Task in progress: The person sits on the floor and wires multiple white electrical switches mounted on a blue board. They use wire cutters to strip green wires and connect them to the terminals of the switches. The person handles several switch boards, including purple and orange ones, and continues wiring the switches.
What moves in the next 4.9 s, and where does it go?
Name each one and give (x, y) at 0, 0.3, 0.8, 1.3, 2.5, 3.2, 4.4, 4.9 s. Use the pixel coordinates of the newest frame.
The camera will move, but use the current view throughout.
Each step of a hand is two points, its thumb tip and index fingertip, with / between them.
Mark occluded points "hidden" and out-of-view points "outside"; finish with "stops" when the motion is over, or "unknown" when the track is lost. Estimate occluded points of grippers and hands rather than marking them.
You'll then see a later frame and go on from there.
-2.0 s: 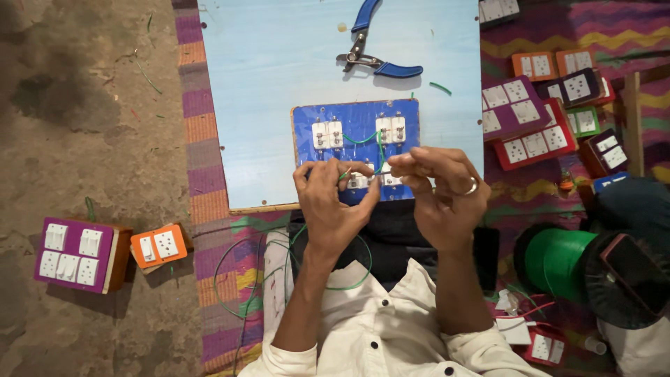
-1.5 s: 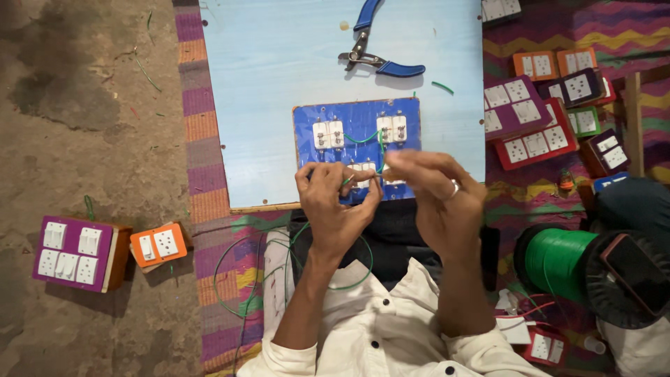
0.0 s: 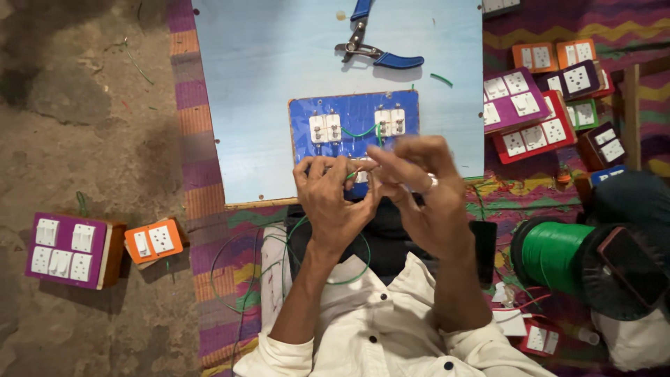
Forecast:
blue-handled wire cutters: (364, 48) (364, 48) (364, 48) (364, 48) (364, 48) (364, 48) (420, 26) (377, 208)
yellow tester screwdriver: (388, 175) (401, 178) (427, 168) (416, 189) (415, 170) (420, 177) (350, 87) (350, 87)
long green wire: (342, 282) (343, 280) (299, 258) (298, 256) (295, 258) (296, 259) (293, 253) (355, 279)
left hand: (373, 174)/(367, 166) (394, 185)/(369, 161) (393, 176)/(383, 172) (407, 195)/(377, 187) (377, 185)/(378, 170) (378, 199)/(391, 164) (396, 161)/(388, 154) (362, 193)/(354, 184)
right hand: (384, 185)/(384, 159) (396, 180)/(408, 160) (419, 169)/(441, 146) (401, 193)/(403, 195) (427, 170)/(415, 169) (407, 181)/(414, 163) (404, 54)/outside (384, 225)/(368, 217)

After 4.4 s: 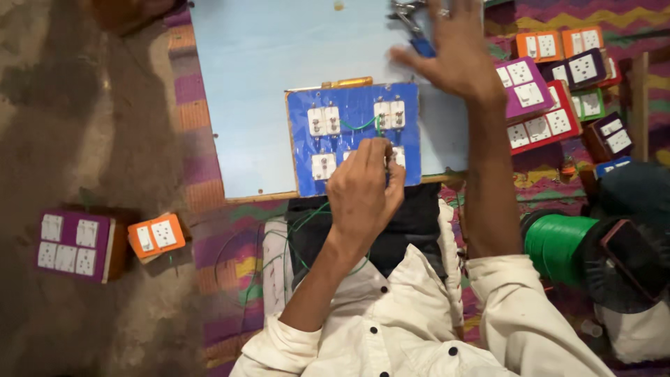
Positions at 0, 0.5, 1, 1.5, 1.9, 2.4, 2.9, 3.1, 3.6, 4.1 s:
blue-handled wire cutters: (415, 25) (379, 208) (392, 225) (431, 201) (427, 183) (429, 181) (456, 106) (400, 17) (359, 15) (359, 15)
yellow tester screwdriver: (343, 84) (343, 84) (343, 84) (343, 84) (343, 84) (343, 84) (343, 84) (343, 84) (523, 84) (408, 181)
long green wire: (296, 254) (359, 279) (354, 278) (359, 275) (358, 279) (355, 277) (360, 276) (361, 280) (353, 278) (355, 276)
left hand: (397, 160)/(388, 153) (363, 193)/(355, 184) (370, 213)/(367, 201) (365, 201)/(344, 223) (387, 175)/(392, 165) (401, 176)/(389, 161) (409, 178)/(379, 180) (385, 176)/(368, 181) (377, 174)/(358, 178) (363, 173)/(363, 164)
right hand: (401, 54)/outside (387, 224)/(371, 217) (384, 230)/(391, 209) (403, 221)/(406, 207) (414, 192)/(432, 155) (425, 194)/(430, 153) (427, 132)/(445, 93) (377, 81)/(381, 52) (506, 83)/(503, 70) (379, 179)/(387, 173)

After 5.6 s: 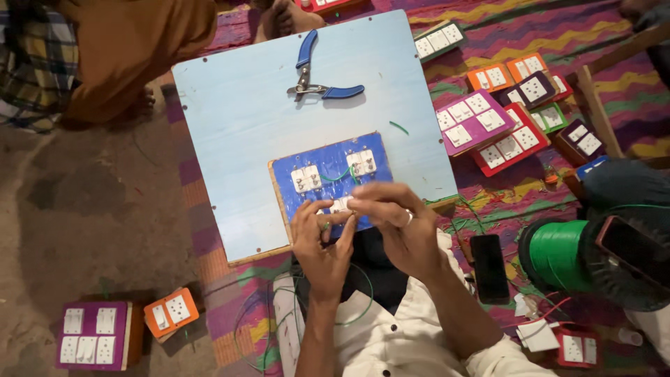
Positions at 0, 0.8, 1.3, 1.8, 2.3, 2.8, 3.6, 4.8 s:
yellow tester screwdriver: (367, 208) (364, 212) (365, 213) (369, 207) (360, 209) (352, 219) stops
left hand: (353, 216)/(341, 215) (351, 221)/(341, 217) (352, 219)/(344, 214) (353, 221)/(331, 228) (345, 219)/(329, 215) (342, 217)/(325, 216) (349, 239)/(328, 232) (339, 238)/(334, 212)
right hand: (366, 209)/(360, 203) (358, 231)/(355, 206) (362, 227)/(354, 201) (353, 216)/(379, 186) (344, 218)/(364, 194) (348, 226)/(344, 214) (349, 225)/(337, 222) (343, 226)/(340, 227)

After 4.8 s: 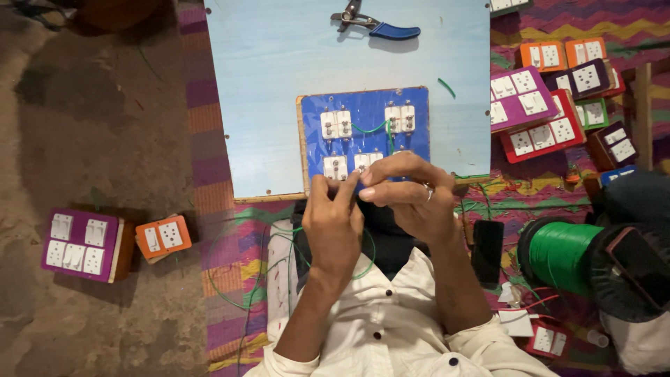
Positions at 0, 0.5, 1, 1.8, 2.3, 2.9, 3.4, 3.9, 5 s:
blue-handled wire cutters: (362, 19) (362, 19) (362, 19) (362, 19) (363, 13) (470, 175) (340, 213) (345, 215) (383, 211)
yellow tester screwdriver: (377, 181) (384, 179) (384, 176) (380, 184) (342, 86) stops
long green wire: (358, 275) (357, 274) (358, 273) (307, 256) (357, 280) (342, 278) (333, 278) stops
left hand: (354, 200)/(355, 172) (354, 184)/(353, 180) (367, 179)/(345, 174) (378, 185)/(353, 161) (367, 177)/(351, 164) (320, 192)/(324, 174) (314, 191)/(289, 184) (316, 199)/(292, 194) (325, 196)/(290, 231)
right hand: (370, 188)/(368, 189) (373, 175)/(375, 165) (378, 178)/(374, 162) (371, 179)/(386, 163) (325, 31)/(332, 8) (467, 180)/(439, 190) (331, 228)/(330, 199) (335, 224)/(336, 202) (359, 223)/(362, 208)

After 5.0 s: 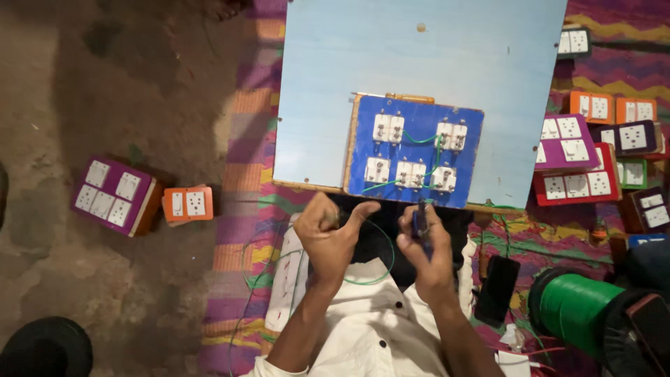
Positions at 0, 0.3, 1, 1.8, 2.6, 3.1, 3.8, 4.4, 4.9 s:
blue-handled wire cutters: (421, 226) (420, 208) (428, 202) (448, 38) stops
yellow tester screwdriver: (403, 97) (403, 97) (403, 97) (395, 91) (394, 167) (396, 182) (421, 196) (395, 205) (395, 198)
long green wire: (366, 283) (371, 286) (355, 285) (389, 281) (374, 293) (369, 285) (375, 289) (371, 283) (370, 280)
left hand: (371, 199)/(330, 226) (385, 191)/(378, 186) (419, 198)/(388, 181) (368, 184)/(363, 180) (383, 186)/(356, 188) (364, 183)/(352, 182) (387, 174)/(357, 176) (365, 180)/(351, 174) (361, 184)/(351, 172)
right hand: (398, 232)/(403, 218) (411, 216)/(428, 183) (420, 213)/(432, 178) (419, 85)/(420, 69) (399, 173)/(408, 148) (387, 195)/(395, 177) (409, 214)/(420, 197) (391, 191)/(398, 183) (386, 192)/(389, 179)

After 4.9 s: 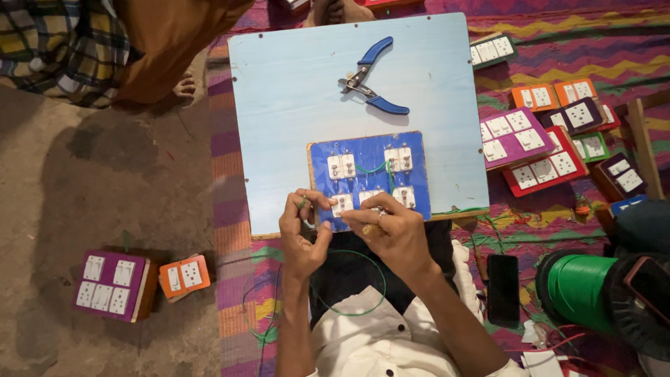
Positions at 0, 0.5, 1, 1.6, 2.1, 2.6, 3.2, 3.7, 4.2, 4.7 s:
yellow tester screwdriver: (365, 227) (351, 190) (346, 210) (345, 216) (342, 220) (451, 192) (440, 207) (440, 211) (451, 210) (437, 209)
long green wire: (354, 314) (356, 314) (358, 322) (360, 314) (361, 310) (360, 316) (322, 301) (322, 302) (320, 299) (327, 297)
left hand: (327, 222)/(312, 214) (340, 214)/(315, 216) (342, 216)/(324, 213) (330, 212)/(331, 204) (329, 209)/(329, 206) (340, 209)/(325, 211) (419, 212)/(404, 197) (414, 203)/(407, 200) (396, 215)/(397, 213) (407, 222)/(404, 213)
right hand: (349, 224)/(346, 212) (353, 206)/(344, 169) (342, 208)/(338, 195) (339, 230)/(327, 210) (339, 228)/(328, 211) (443, 200)/(457, 179) (451, 203)/(454, 191) (430, 207)/(437, 197) (439, 223)/(443, 204) (448, 200)/(436, 201)

